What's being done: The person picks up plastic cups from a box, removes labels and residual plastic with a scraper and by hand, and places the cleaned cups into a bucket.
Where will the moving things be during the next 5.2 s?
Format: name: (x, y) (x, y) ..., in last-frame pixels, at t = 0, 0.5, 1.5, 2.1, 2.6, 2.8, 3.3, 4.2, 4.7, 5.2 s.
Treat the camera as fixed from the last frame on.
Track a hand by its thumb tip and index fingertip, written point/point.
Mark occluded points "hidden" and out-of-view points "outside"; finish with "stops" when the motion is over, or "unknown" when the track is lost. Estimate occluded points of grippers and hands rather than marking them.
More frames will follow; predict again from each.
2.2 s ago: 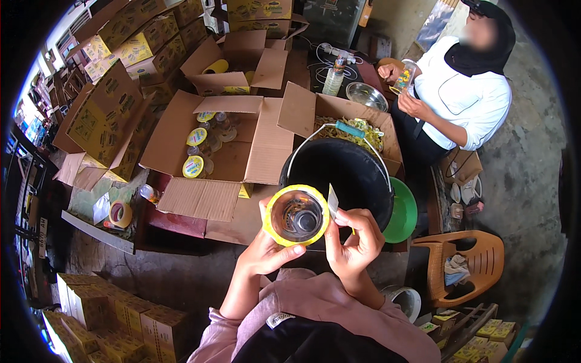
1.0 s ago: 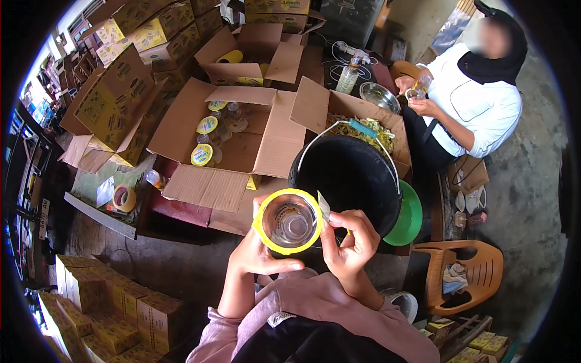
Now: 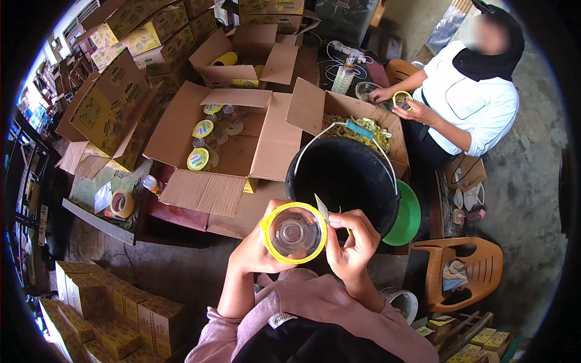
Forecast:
clear plastic cup with yellow rim: (295, 232) (303, 233) (297, 230) (289, 232) (295, 216) (304, 217) (333, 228) (357, 229) (329, 228) (303, 224)
small metal scraper blade: (322, 209) (329, 206) (327, 209) (320, 212) (332, 211) (338, 212) (367, 213) (390, 228) (350, 240) (315, 239)
left hand: (305, 261)/(301, 212) (320, 252)/(312, 209) (313, 251)/(297, 204) (304, 253)/(298, 213) (309, 245)/(294, 193) (323, 242)/(304, 192) (343, 250)/(339, 207) (368, 253)/(351, 207) (347, 249)/(321, 202) unknown
right hand: (327, 222)/(331, 217) (332, 221)/(338, 216) (329, 223)/(335, 217) (322, 227)/(327, 218) (329, 225)/(337, 219) (335, 226)/(344, 221) (364, 228)/(373, 221) (389, 241)/(400, 236) (359, 245)/(363, 245) (323, 243)/(324, 241)

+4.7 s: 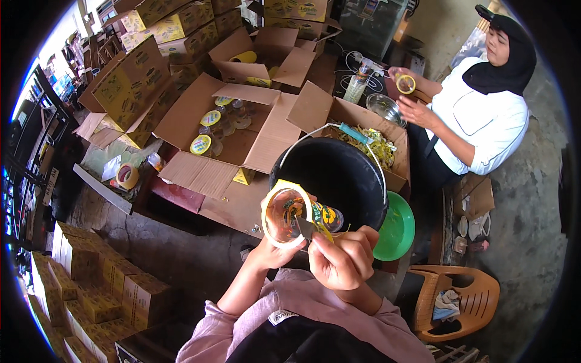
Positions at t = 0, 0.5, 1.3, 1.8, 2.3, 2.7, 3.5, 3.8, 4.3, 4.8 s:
clear plastic cup with yellow rim: (295, 217) (270, 208) (235, 195) (211, 186) (209, 185) (216, 184) (233, 192) (237, 194) (249, 200) (243, 202)
small metal scraper blade: (306, 228) (268, 218) (222, 196) (207, 173) (204, 161) (221, 168) (249, 178) (250, 185) (262, 178) (262, 180)
right hand: (318, 236)/(317, 234) (278, 225)/(273, 219) (234, 203)/(228, 200) (213, 181)/(204, 175) (209, 173)/(203, 165) (223, 178)/(224, 174) (249, 190)/(254, 186) (253, 196)/(255, 191) (261, 194)/(268, 191) (265, 192)/(268, 187)

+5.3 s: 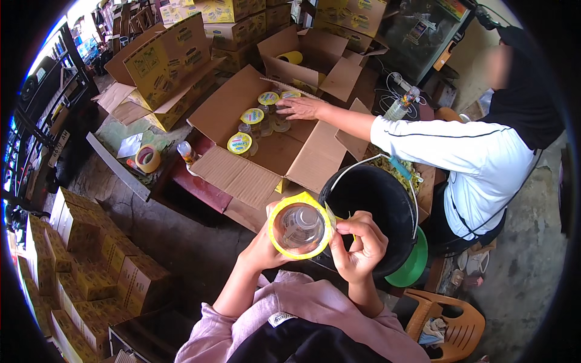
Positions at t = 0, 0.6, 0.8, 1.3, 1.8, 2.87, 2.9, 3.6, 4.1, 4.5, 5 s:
clear plastic cup with yellow rim: (300, 228) (296, 233) (297, 235) (296, 233) (299, 236) (290, 218) (290, 218) (295, 218) (295, 221) (295, 227) (296, 230)
small metal scraper blade: (331, 217) (324, 216) (321, 213) (324, 216) (325, 215) (322, 211) (322, 211) (324, 203) (322, 206) (321, 210) (320, 211)
left hand: (313, 254)/(303, 207) (299, 264)/(296, 209) (299, 267)/(297, 210) (306, 254)/(301, 210) (307, 260)/(305, 213) (303, 249)/(284, 194) (303, 250)/(283, 193) (300, 250)/(289, 196) (303, 251)/(295, 201) (308, 249)/(297, 201) (308, 247)/(293, 205)
right hand: (333, 227)/(338, 224) (328, 228)/(332, 224) (327, 225)/(330, 221) (329, 228)/(334, 224) (331, 227)/(334, 224) (325, 220)/(331, 219) (324, 220)/(331, 219) (326, 217)/(331, 213) (326, 220)/(330, 214) (327, 223)/(329, 217) (326, 225)/(330, 220)

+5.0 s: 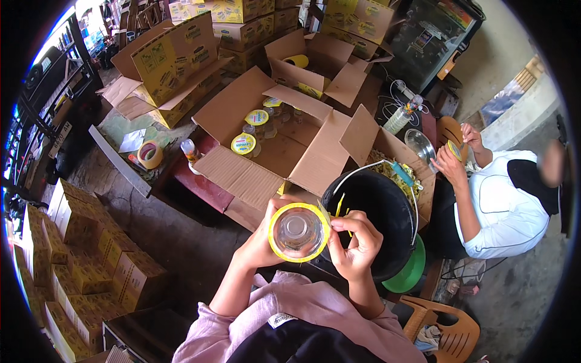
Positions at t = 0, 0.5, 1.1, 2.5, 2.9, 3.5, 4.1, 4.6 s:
clear plastic cup with yellow rim: (299, 232) (296, 235) (296, 234) (198, 165) (194, 170) (229, 161) (243, 162) (224, 162)
small metal scraper blade: (324, 214) (322, 215) (319, 210) (386, 134) (390, 124) (378, 111) (292, 148) (253, 177)
left hand: (309, 249)/(297, 207) (309, 255)/(300, 214) (304, 259)/(299, 211) (203, 183)/(201, 148) (200, 185)/(197, 154) (226, 178)/(231, 146) (230, 170)/(252, 142) (231, 182)/(207, 146)
right hand: (329, 228)/(333, 223) (328, 229)/(331, 223) (324, 224)/(327, 218) (391, 128)/(394, 131) (382, 146)/(388, 123) (381, 116)/(379, 109) (287, 157)/(294, 151) (264, 182)/(259, 177)

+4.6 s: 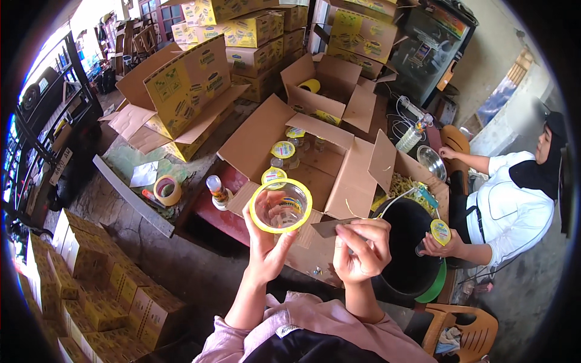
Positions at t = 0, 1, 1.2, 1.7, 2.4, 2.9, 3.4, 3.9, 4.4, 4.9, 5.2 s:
clear plastic cup with yellow rim: (282, 210) (281, 211) (285, 213) (302, 216) (295, 227) (295, 232) (291, 231) (295, 229) (292, 234) (293, 239) (300, 242)
small metal scraper blade: (329, 228) (351, 226) (336, 216) (332, 217) (315, 239) (316, 249) (310, 245) (349, 217) (323, 245) (324, 239) (326, 241)
left hand: (293, 230)/(260, 193) (304, 236)/(255, 195) (283, 248)/(265, 192) (302, 249)/(278, 197) (293, 262)/(275, 203) (288, 266)/(277, 207) (284, 265)/(274, 205) (277, 258)/(281, 206) (316, 253)/(282, 209) (316, 253)/(285, 212) (320, 256)/(293, 215)
right hand: (337, 231)/(338, 229) (348, 230)/(353, 228) (333, 227)/(342, 222) (330, 223)/(339, 226) (316, 237)/(320, 236) (317, 242)/(320, 243) (315, 242)/(315, 242) (346, 220)/(353, 223) (329, 241)/(332, 241) stops

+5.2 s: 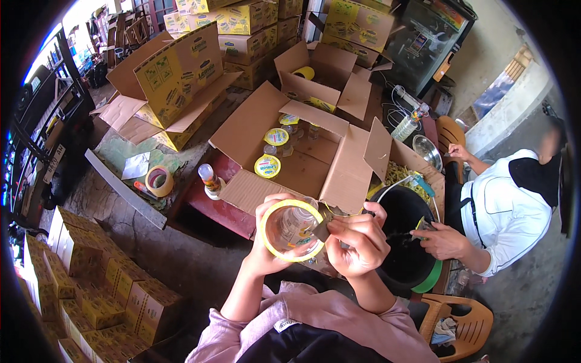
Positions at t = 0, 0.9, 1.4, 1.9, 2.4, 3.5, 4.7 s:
clear plastic cup with yellow rim: (295, 231) (302, 235) (305, 238) (311, 239) (309, 239) (295, 238) (308, 239)
small metal scraper blade: (322, 230) (332, 238) (340, 232) (346, 234) (345, 228) (323, 221) (374, 224)
left hand: (316, 245)/(288, 203) (319, 255)/(298, 207) (321, 259)/(303, 211) (326, 260)/(308, 212) (319, 263)/(309, 212) (305, 261)/(298, 215) (317, 267)/(309, 216)
right hand: (329, 229)/(331, 227) (333, 239)/(338, 239) (335, 238)/(343, 236) (341, 241)/(350, 242) (344, 234)/(349, 232) (324, 226)/(330, 226) (374, 227)/(383, 226)

